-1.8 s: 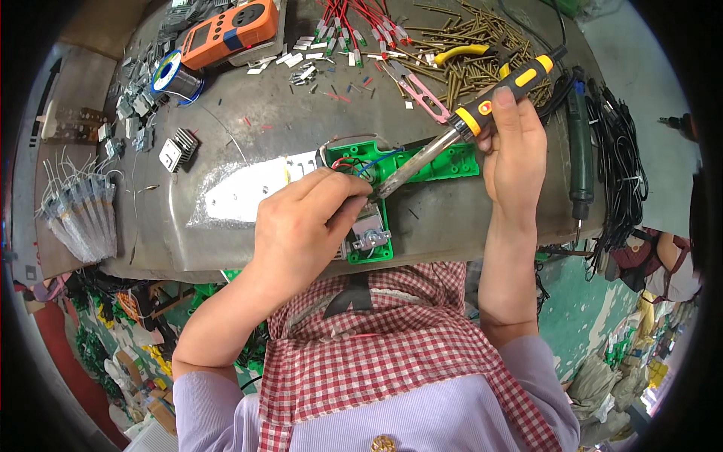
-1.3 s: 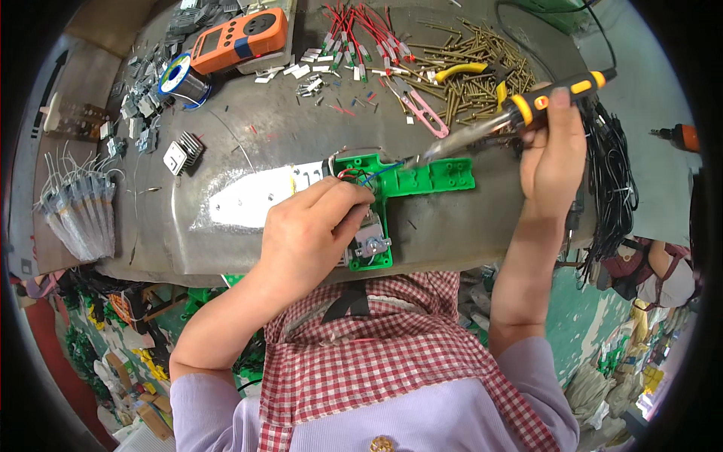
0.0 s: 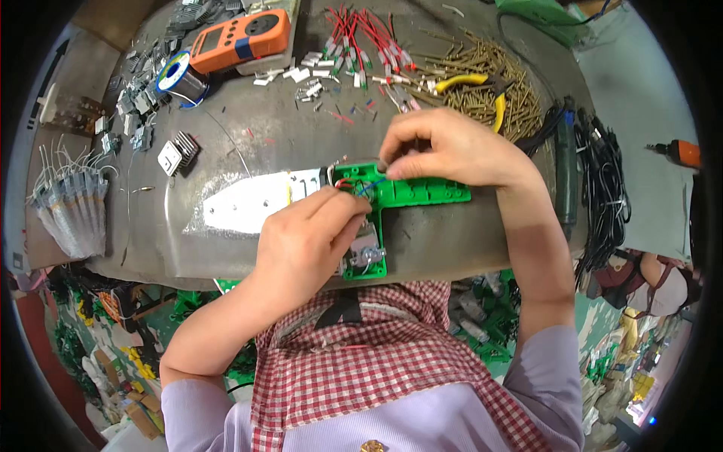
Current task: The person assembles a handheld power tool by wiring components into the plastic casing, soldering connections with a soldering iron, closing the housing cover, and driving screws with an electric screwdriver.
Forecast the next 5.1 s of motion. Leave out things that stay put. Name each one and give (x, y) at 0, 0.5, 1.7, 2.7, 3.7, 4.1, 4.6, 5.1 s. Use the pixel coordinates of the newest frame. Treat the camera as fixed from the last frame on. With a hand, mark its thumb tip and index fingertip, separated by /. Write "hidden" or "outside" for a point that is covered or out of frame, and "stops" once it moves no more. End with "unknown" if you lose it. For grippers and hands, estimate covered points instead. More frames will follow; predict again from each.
green tool casing with metal heating plate: (352, 188) (350, 191) (343, 189) (357, 206) stops
wire with white sleeve: (332, 171) (330, 156) (343, 155) (364, 154) (370, 165) (374, 161) (374, 169) (375, 174)
left hand: (353, 221)/(358, 209) (350, 225)/(355, 213) (355, 222)/(359, 212) (349, 172)/(344, 141) (354, 176)/(354, 155) (355, 180)/(353, 151) (362, 180)/(359, 165) (370, 189)/(370, 166)
right hand: (394, 178)/(389, 164) (356, 164)/(352, 156) (358, 144)/(362, 138) (373, 154)/(382, 152) (384, 167)/(390, 155) (385, 158)/(387, 158) (389, 170)/(393, 157) (382, 175)/(394, 172)

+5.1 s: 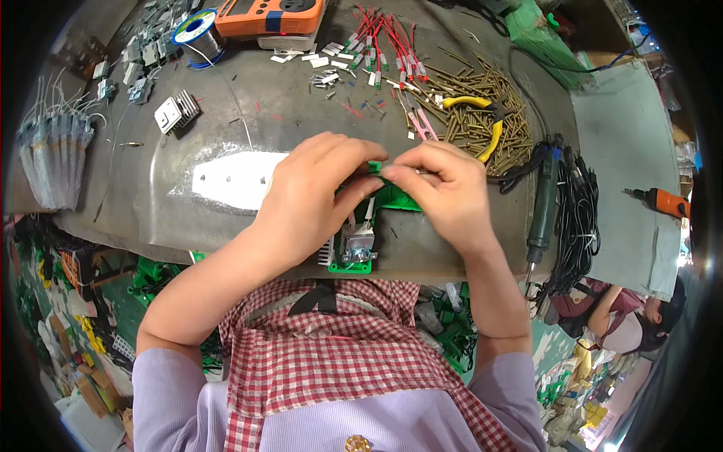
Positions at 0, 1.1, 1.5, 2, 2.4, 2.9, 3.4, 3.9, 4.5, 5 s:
green tool casing with metal heating plate: (361, 206) (365, 191) (359, 199) (361, 196) (350, 191) (360, 196) (349, 190) stops
black power cord: (508, 181) (508, 181) (508, 181) (508, 181) (508, 181) (480, 192) (467, 225) (496, 212) (480, 207) (480, 207)
wire with white sleeve: (382, 167) (372, 157) (372, 157) (372, 157) (372, 157) (372, 157) (372, 157) (372, 157) (370, 179) (363, 193)
metal thermostat with white fins: (357, 246) (356, 244) (348, 252) (349, 252) (343, 258) hidden hidden hidden (359, 244) (359, 243)
left hand: (371, 181)/(376, 159) (328, 210)/(348, 208) (322, 225)/(332, 221) (331, 226)/(342, 218) (335, 235)/(345, 223) (372, 276)/(412, 265) (365, 271)/(414, 229) (379, 262)/(403, 229) (340, 277)/(359, 252) (340, 276)/(360, 252)
right hand: (386, 170)/(395, 170) (337, 269)/(366, 220) (332, 277)/(364, 236) (334, 274)/(368, 237) (324, 278)/(362, 248) (471, 197)/(475, 181) (454, 234)/(458, 219) (414, 216)/(409, 203) (379, 173)/(380, 161) (374, 188)/(371, 177)

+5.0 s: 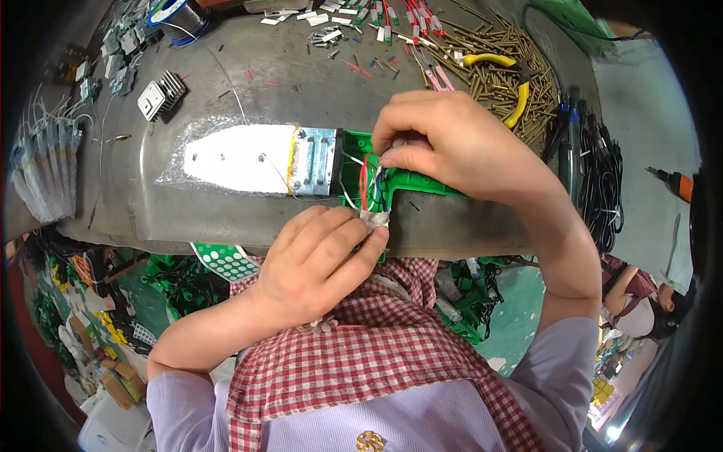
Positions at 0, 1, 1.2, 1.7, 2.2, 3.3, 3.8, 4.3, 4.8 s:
green tool casing with metal heating plate: (357, 165) (339, 170) (339, 170) (353, 165) (345, 165) (347, 167) (346, 167) (353, 167) (346, 164)
wire with white sleeve: (380, 165) (370, 183) (367, 179) (365, 177) hidden hidden hidden (373, 176) (374, 174)
left hand: (356, 259)/(378, 232) (352, 255)/(366, 227) (353, 253)/(366, 225) (357, 251)/(366, 218) (350, 247)/(366, 207) (351, 244)/(365, 213) (350, 242)/(369, 215) (348, 245)/(367, 216) (352, 244)/(367, 209)
right hand: (391, 158)/(387, 146) (375, 180)/(364, 174) (377, 179)/(367, 170) (385, 218)/(373, 179) (367, 188)/(363, 167) (369, 174)/(365, 159) (355, 179)/(363, 155) (390, 176)/(390, 158) (379, 194)/(363, 173)

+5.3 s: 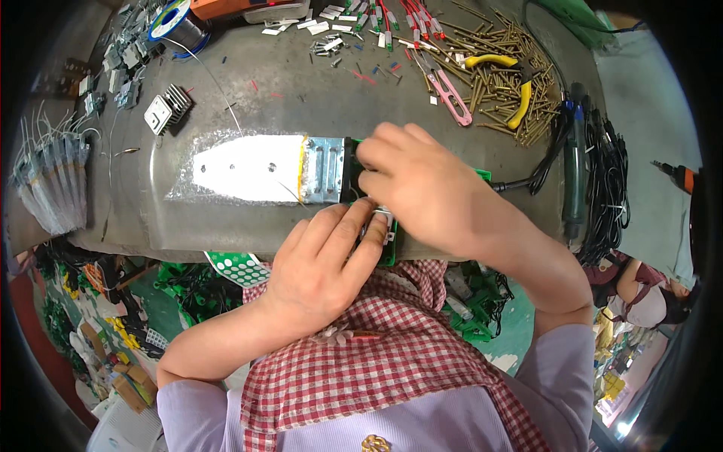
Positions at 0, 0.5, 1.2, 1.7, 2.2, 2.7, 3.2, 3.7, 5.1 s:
green tool casing with metal heating plate: (354, 172) (365, 170) (366, 167) (341, 188) (341, 185) (354, 169) (355, 168) (358, 170) (367, 167)
green housing cover: hidden hidden hidden outside (571, 17) (507, 67) (474, 94) (478, 97) (557, 232)
black power cord: (516, 184) (516, 184) (516, 184) (516, 184) (516, 184) (516, 184) (516, 184) (490, 185) (531, 180)
left hand: (363, 250)/(375, 215) (364, 248)/(378, 215) (360, 245)/(380, 218) (346, 257)/(360, 229) (346, 256)/(357, 232) (351, 241)/(369, 213) (353, 242)/(371, 211) (356, 246)/(377, 214) (358, 243)/(384, 204)
right hand: (393, 203)/(372, 183) (427, 171)/(409, 152) (408, 193)/(393, 166) outside (629, 73)/(626, 64) (538, 91)/(543, 62) (505, 161)/(518, 132) (487, 198)/(490, 183) (501, 221)/(522, 167)

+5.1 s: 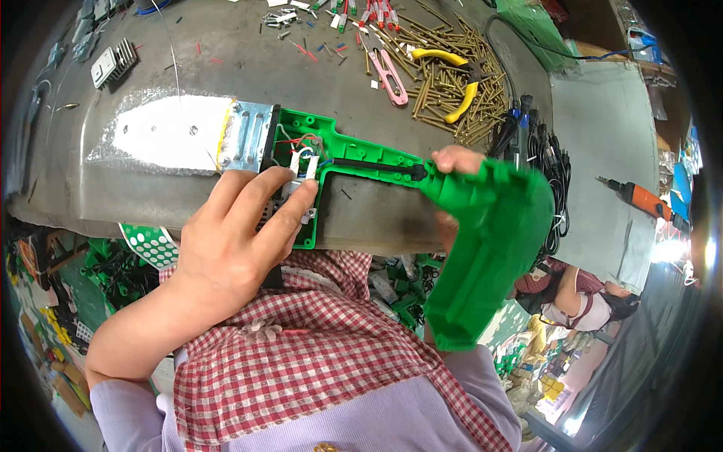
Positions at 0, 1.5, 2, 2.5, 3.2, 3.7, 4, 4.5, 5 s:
green tool casing with metal heating plate: (294, 142) (243, 145) (231, 137) (242, 141) (259, 141) stops
green housing cover: (497, 226) (318, 168) hidden hidden (309, 153) (309, 153) (309, 153) (309, 153) (303, 153)
metal thermostat with white fins: (303, 206) (277, 219) hidden hidden hidden hidden hidden hidden hidden
left hand: (277, 226)/(306, 183) (276, 243)/(274, 139) (368, 220)/(401, 119) (372, 219)/(417, 133) (297, 79)/(288, 68) (285, 57)/(292, 41) (264, 83)/(278, 64) (266, 259)/(275, 246) (230, 195)/(235, 162)
right hand: (434, 213)/(461, 158) (300, 207)/(333, 103) (315, 183)/(342, 108) (352, 167)/(360, 137) (317, 23)/(315, 11) (333, 32)/(330, 22) (341, 106)/(340, 96) (334, 239)/(332, 225) (313, 108)/(306, 93)

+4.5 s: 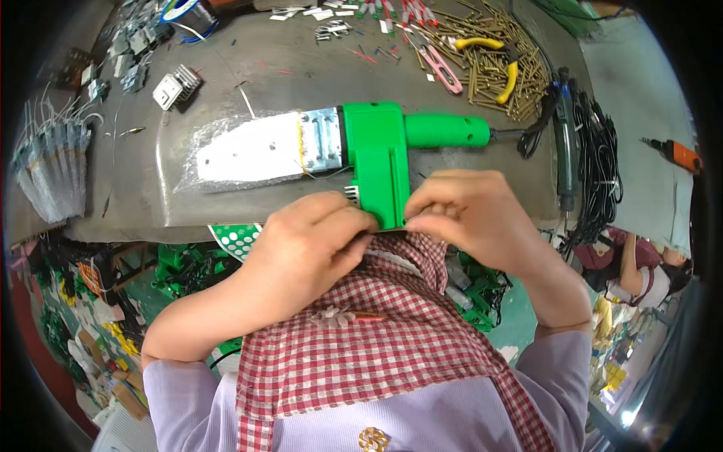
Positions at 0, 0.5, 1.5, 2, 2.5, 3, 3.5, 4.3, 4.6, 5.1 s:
green tool casing with metal heating plate: (342, 137) (342, 139) (354, 155) (373, 154) (341, 147) stops
green housing cover: (389, 142) (383, 144) (394, 156) (389, 162) (378, 151) stops
pink thread snips: (439, 67) (439, 67) (439, 67) (439, 67) (439, 67) (439, 67) (439, 67) (446, 56) (498, 38) (517, 44)
left hand: (357, 242)/(366, 228) (317, 189)/(321, 159) (326, 126)/(306, 71) (405, 186)/(390, 85) (329, 69)/(326, 62) (317, 56)/(324, 40) (445, 125)/(454, 112) (405, 121)/(425, 100) (399, 74)/(415, 66) (388, 99)/(417, 84)
right hand: (417, 217)/(414, 205) (383, 106)/(374, 93) (425, 170)/(413, 124) (409, 171)/(407, 131) (337, 28)/(331, 23) (405, 43)/(398, 32) (452, 163)/(461, 149) (443, 76)/(450, 56) (455, 62)/(455, 56) (472, 55)/(468, 48)

